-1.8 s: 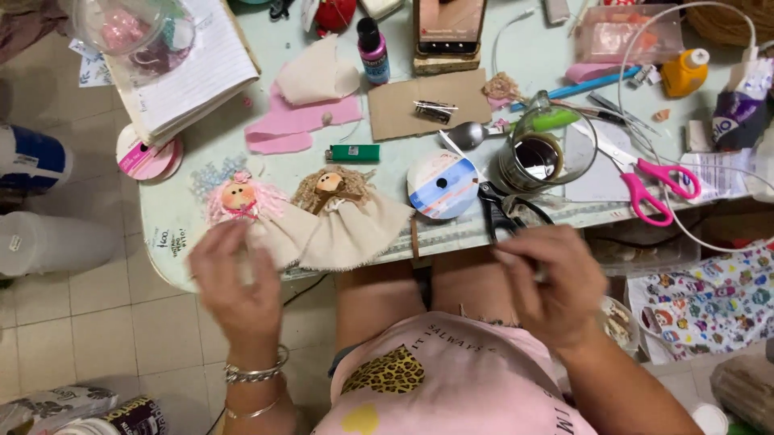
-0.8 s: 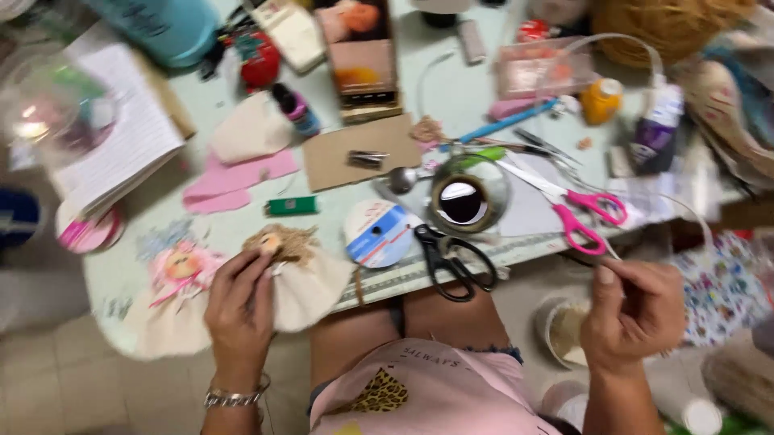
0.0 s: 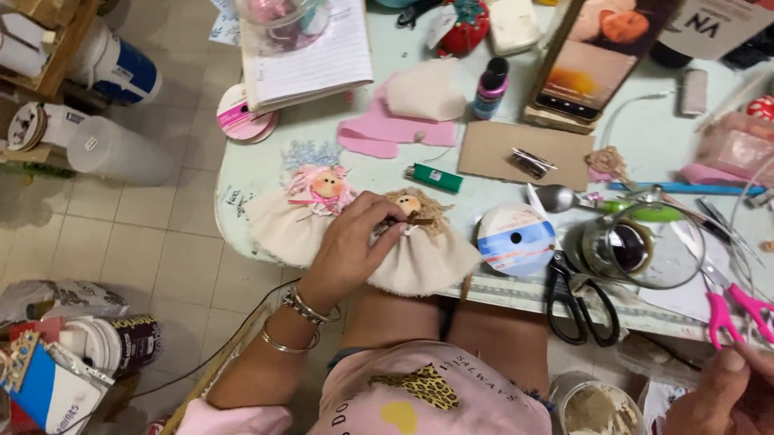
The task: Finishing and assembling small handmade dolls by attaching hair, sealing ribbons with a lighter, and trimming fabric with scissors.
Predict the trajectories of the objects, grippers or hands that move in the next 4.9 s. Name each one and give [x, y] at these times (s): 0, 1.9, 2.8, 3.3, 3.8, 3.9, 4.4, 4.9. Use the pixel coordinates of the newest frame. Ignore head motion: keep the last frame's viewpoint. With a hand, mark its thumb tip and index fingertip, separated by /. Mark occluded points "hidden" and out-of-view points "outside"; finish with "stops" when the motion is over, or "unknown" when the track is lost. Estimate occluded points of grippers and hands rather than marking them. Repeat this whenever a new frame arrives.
small brown ribbon bow: [417, 220] [403, 220] [443, 302] [453, 294] [454, 297] [459, 297] [459, 299] [456, 290]
left hand: [401, 229]/[400, 220] [392, 229]/[391, 214] [428, 318]/[435, 291] [433, 296]/[440, 288] [440, 299]/[442, 291] [443, 300]/[444, 297] [448, 300]/[449, 297] [429, 288]/[430, 285]
right hand: [738, 357]/[734, 347] [433, 32]/[438, 14] [452, 316]/[453, 302] [464, 300]/[467, 296] [462, 296]/[468, 297] [468, 293]/[472, 295] [464, 298]/[458, 300] [493, 290]/[505, 271]

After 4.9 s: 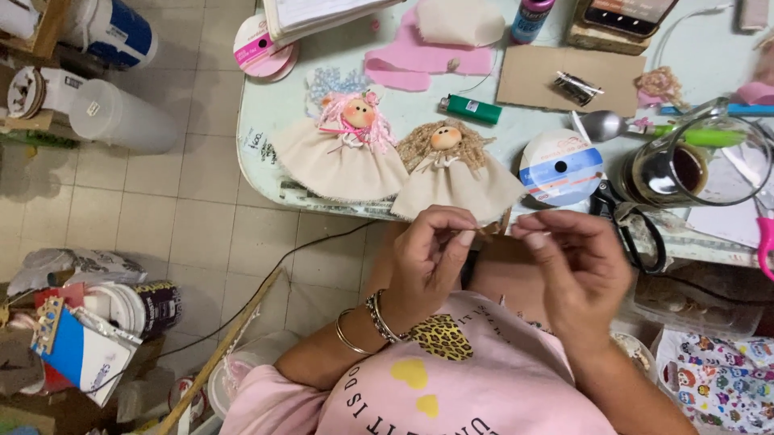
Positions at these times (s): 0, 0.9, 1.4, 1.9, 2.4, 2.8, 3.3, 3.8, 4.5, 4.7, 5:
small brown ribbon bow: [493, 234] [500, 251] [508, 255] [506, 247] [504, 246] [502, 242] [509, 255] [511, 253] stops
left hand: [467, 231]/[467, 228] [481, 263]/[486, 247] [488, 262]/[493, 250] [486, 258]/[492, 245] [489, 257]/[490, 245] [491, 257]/[490, 246] [494, 255]/[494, 248] [497, 251]/[501, 244] [498, 257]/[504, 248] stops
right hand: [532, 234]/[545, 212] [527, 240]/[549, 228] [537, 240]/[557, 233] [535, 247]/[555, 252] [520, 252]/[531, 251] [514, 253]/[525, 247] [518, 242]/[527, 242] [531, 230]/[543, 231] [540, 233]/[559, 229] [539, 238]/[560, 236] [539, 240]/[560, 238]

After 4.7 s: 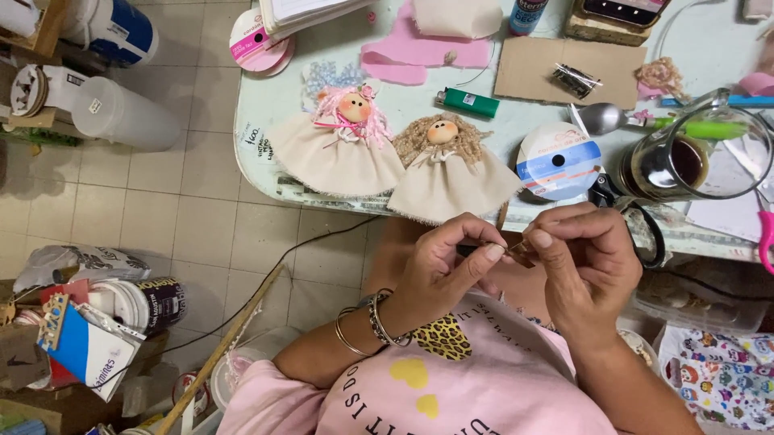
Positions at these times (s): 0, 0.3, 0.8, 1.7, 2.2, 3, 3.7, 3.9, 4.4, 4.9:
small brown ribbon bow: [515, 251] [516, 252] [516, 252] [518, 258] [517, 262] [518, 261] [512, 252] [511, 246] [505, 247] [498, 242]
right hand: [538, 236]/[560, 233] [538, 238]/[560, 236] [537, 237]/[557, 235] [539, 229]/[548, 229] [526, 236]/[534, 234] [529, 256]/[542, 248] [527, 255]/[518, 246] [530, 265]/[521, 239] [524, 260]/[519, 245] [511, 264]/[507, 245]

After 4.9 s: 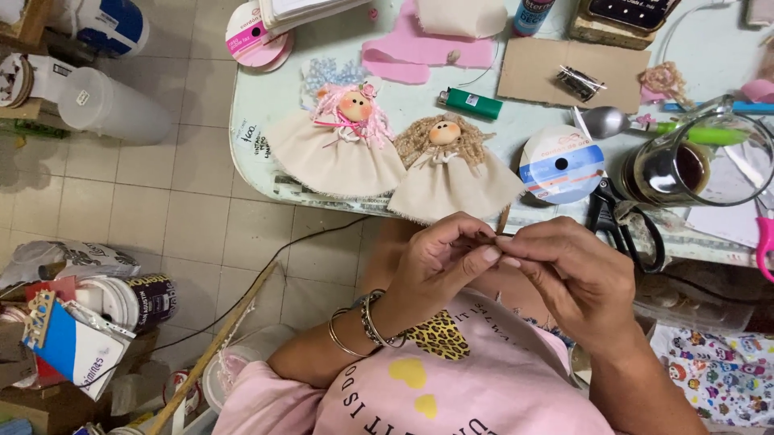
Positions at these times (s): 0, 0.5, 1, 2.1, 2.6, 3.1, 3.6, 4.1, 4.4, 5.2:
brown-haired doll in cream dress: [452, 169] [452, 169] [456, 177] [452, 182] [455, 190] [456, 199] [465, 219] [459, 227] [457, 228] [458, 242]
small brown ribbon bow: [498, 242] [520, 230] [468, 148] [449, 142] [449, 145] [472, 161] [510, 176] [487, 200] [481, 202] [468, 214]
left hand: [491, 260]/[496, 244] [452, 219]/[443, 193] [446, 180]/[424, 145] [448, 183]/[431, 153] [446, 178]/[426, 150] [438, 194]/[446, 173] [451, 230]/[456, 203] [463, 249]/[454, 213] [461, 250]/[452, 219] [457, 258]/[457, 219]
right hand: [511, 264]/[507, 245] [536, 232]/[539, 220] [486, 158]/[485, 150] [472, 155]/[467, 145] [469, 154]/[465, 143] [492, 173]/[492, 163] [528, 187]/[542, 178] [511, 220]/[515, 213] [503, 223]/[507, 216] [492, 227]/[479, 214]

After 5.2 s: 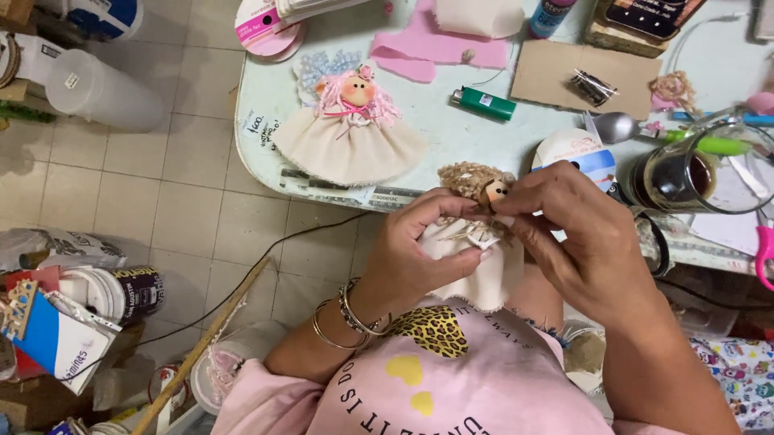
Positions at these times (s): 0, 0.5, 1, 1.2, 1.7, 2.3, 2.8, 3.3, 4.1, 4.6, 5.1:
brown-haired doll in cream dress: [476, 239] [477, 238] [481, 234] [480, 232] [477, 228] [460, 220] [452, 225] stops
small brown ribbon bow: [489, 211] [488, 225] [486, 224] [486, 224] [478, 221] [474, 198] [462, 209] [468, 214] [460, 217] [456, 216] [456, 221]
left hand: [476, 256]/[477, 216] [481, 258]/[480, 222] [482, 257]/[483, 220] [483, 259]/[486, 218] [475, 250]/[482, 212] [407, 250]/[396, 247] [436, 255]/[439, 233] [432, 234]/[444, 212] [423, 227]/[438, 228] [424, 227]/[441, 209] [423, 232]/[434, 234]
right hand: [512, 225]/[501, 211] [512, 233]/[506, 223] [519, 232]/[509, 215] [518, 236]/[509, 221] [503, 233]/[506, 214] [494, 201]/[494, 205] [484, 218]/[486, 219] [489, 210]/[488, 213] [480, 225]/[479, 214] [488, 227]/[481, 207] [481, 241]/[475, 224]

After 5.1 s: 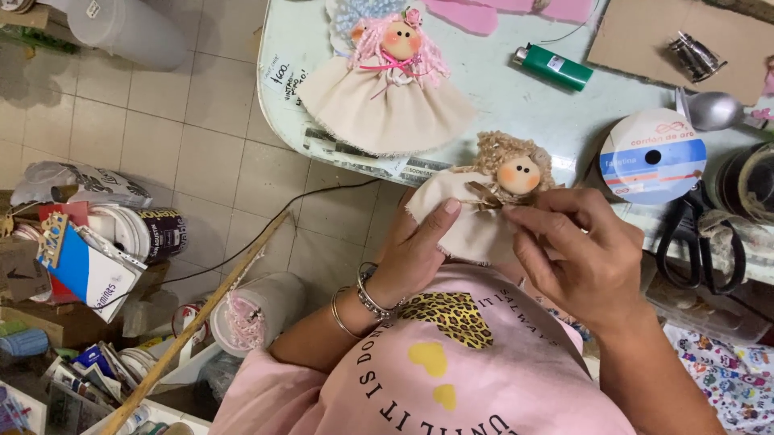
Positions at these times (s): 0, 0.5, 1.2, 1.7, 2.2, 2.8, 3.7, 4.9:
brown-haired doll in cream dress: [481, 203] [482, 207] [482, 207] [475, 210] [492, 179] [494, 190] [494, 197] [492, 201]
small brown ribbon bow: [493, 201] [494, 205] [503, 209] [498, 207] [505, 164] [508, 199] stops
left hand: [453, 210]/[465, 214] [452, 215]/[465, 190] [454, 220]/[463, 190] [457, 224]/[474, 192] [479, 171]/[466, 151] [493, 211]/[478, 174] [486, 207]/[487, 178] [470, 208]/[486, 194]
right hand: [520, 226]/[517, 206] [523, 227]/[534, 208] [509, 241]/[536, 217] [513, 226]/[523, 209] [607, 191]/[606, 186] [512, 221]/[511, 211] [622, 195]/[637, 196] [523, 219]/[532, 203]

